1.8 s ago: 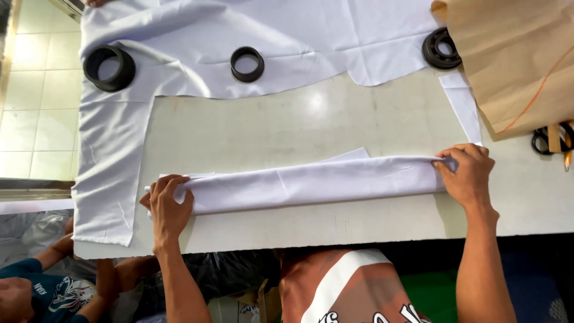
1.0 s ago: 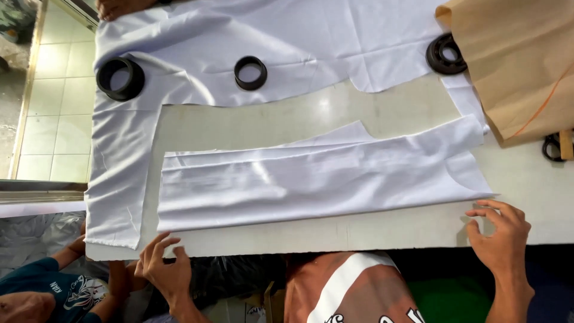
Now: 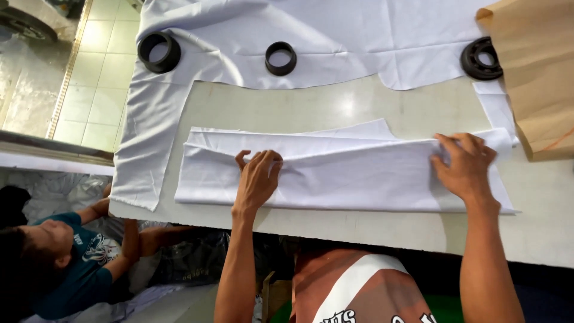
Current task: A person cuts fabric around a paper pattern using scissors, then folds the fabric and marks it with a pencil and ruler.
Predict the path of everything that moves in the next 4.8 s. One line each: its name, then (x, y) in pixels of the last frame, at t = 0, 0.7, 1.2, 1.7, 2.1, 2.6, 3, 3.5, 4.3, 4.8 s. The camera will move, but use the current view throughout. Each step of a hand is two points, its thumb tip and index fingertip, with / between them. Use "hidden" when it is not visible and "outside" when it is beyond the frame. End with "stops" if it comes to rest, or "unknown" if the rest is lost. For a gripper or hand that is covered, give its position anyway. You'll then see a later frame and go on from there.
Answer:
cut white fabric panels: (345, 172) (335, 192) (336, 193) (327, 190) (288, 188) (338, 183) (340, 179) (311, 186) (333, 189) (336, 190)
left hand: (278, 163)/(280, 165) (280, 220)/(281, 216) (273, 211)/(270, 206) (293, 194)/(285, 172) (296, 191)/(288, 169) (305, 180)/(293, 158) (306, 179)/(295, 158) (305, 183)/(296, 155) (305, 179)/(293, 158) (297, 180)/(296, 154)
right hand: (439, 159)/(438, 139) (492, 254)/(488, 245) (480, 268)/(487, 260) (453, 196)/(457, 207) (369, 194)/(366, 189) (518, 201)/(518, 206) (532, 187)/(521, 193) (323, 212)/(321, 211) (340, 206)/(340, 205) (334, 214)/(330, 216)

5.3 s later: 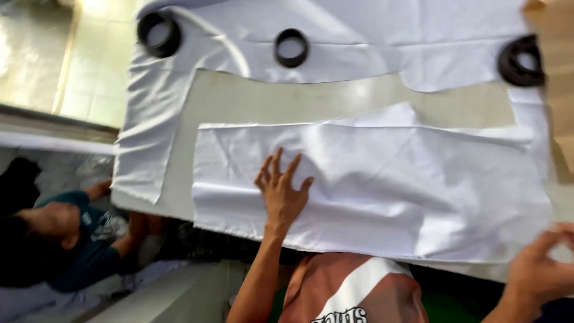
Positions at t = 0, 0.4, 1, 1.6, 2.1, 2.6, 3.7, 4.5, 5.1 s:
cut white fabric panels: (368, 188) (399, 191) (403, 184) (393, 195) (398, 195) (391, 198) (426, 185) (435, 180) (404, 187)
yellow pencil with red eraser: outside outside outside outside outside outside (349, 181) (416, 203) (319, 148)
left hand: (312, 179)/(300, 155) (337, 179)/(328, 164) (271, 128)/(268, 124) (318, 184)/(320, 175) (320, 184)/(320, 173) (325, 185)/(323, 175) (331, 198)/(303, 146) (316, 185)/(314, 182) (291, 142)/(273, 116)

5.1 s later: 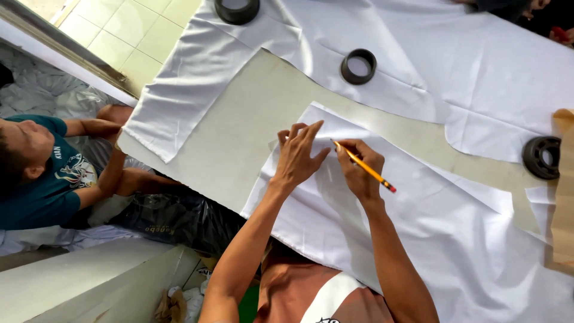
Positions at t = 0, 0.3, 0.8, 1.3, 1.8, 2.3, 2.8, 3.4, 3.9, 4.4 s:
cut white fabric panels: (404, 229) (406, 214) (416, 212) (397, 214) (395, 234) (380, 238) (397, 210) (378, 205) (376, 205) (325, 207)
yellow pencil with red eraser: (364, 166) (348, 133) (343, 121) (519, 301) outside outside outside (507, 287) outside (488, 277)
left hand: (327, 151)/(321, 121) (326, 150)/(318, 104) (328, 151)/(314, 96) (305, 144)/(282, 108) (260, 204)/(239, 198) (246, 201)/(238, 193) (274, 132)/(264, 121) (281, 186)/(291, 176) (263, 183)/(276, 176) (224, 202)/(231, 193)
right hand: (339, 147)/(339, 145) (331, 120)/(330, 118) (327, 115)/(323, 112) (505, 295)/(495, 275) outside outside outside (476, 279)/(482, 289) (554, 304)/(566, 319) (464, 277)/(470, 290)

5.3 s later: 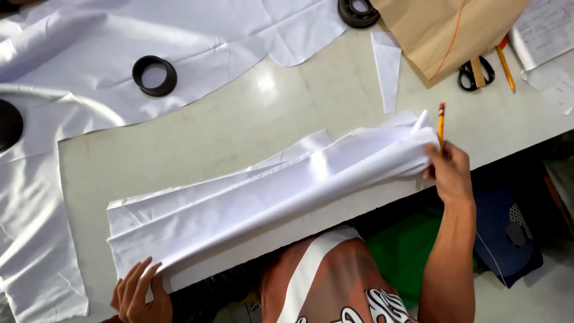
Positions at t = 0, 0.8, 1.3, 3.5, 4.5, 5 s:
cut white fabric panels: (278, 197) (295, 195) (316, 201) outside hidden hidden
yellow pencil with red eraser: (440, 133) (415, 153) (465, 186) (538, 29) stops
left hand: (157, 270)/(161, 266) (186, 278)/(186, 267) (188, 280)/(191, 271) outside (472, 137)/(473, 134) (495, 133)/(501, 133)
right hand: (427, 142)/(425, 150) (399, 162)/(408, 177) (432, 184)/(438, 193) outside/(553, 57) unknown

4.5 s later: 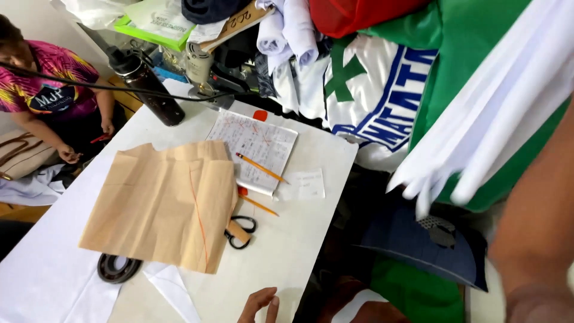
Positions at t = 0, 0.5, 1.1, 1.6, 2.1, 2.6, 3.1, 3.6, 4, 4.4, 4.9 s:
brown paper pattern: (163, 205) (163, 205) (163, 205) (170, 219) (185, 206) (228, 188) (233, 185) (221, 185) (213, 208) (221, 208) (237, 261)
left hand: (276, 299)/(278, 290) (291, 277)/(293, 275) (296, 286)/(293, 283) outside outside outside (150, 224)/(131, 235) (175, 208)/(169, 195) (146, 225)/(175, 228) (199, 232)/(197, 234) (219, 292)/(222, 289)

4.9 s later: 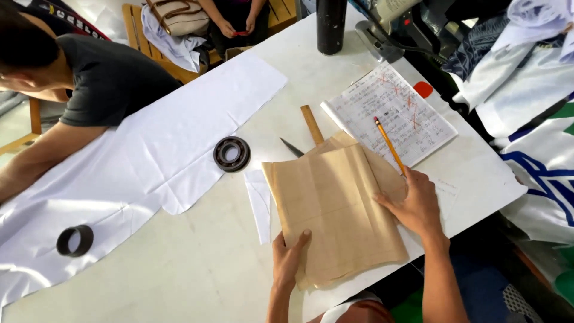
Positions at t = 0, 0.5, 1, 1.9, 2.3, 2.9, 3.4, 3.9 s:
brown paper pattern: (336, 214) (332, 211) (303, 214) (407, 138) (390, 126) (386, 115) stops
wooden ruler: (312, 126) (312, 126) (312, 126) (312, 126) (312, 126) (312, 126) (314, 155) (340, 144)
black tailor scissors: (292, 148) (292, 148) (292, 148) (292, 148) (292, 148) (292, 148) (315, 162) (336, 151)
left hand: (307, 228)/(304, 224) (301, 226)/(298, 230) (286, 226)/(284, 216) (311, 248)/(311, 240) (318, 252)/(319, 246) (324, 257)/(320, 247) (321, 256)/(319, 247) (293, 250)/(294, 247)
right hand: (377, 195)/(407, 166) (382, 188)/(388, 185) (334, 234)/(331, 216) (438, 168)/(435, 141) (346, 161)/(375, 133) (354, 147)/(372, 121) (326, 177)/(327, 154) (295, 195)/(294, 175)

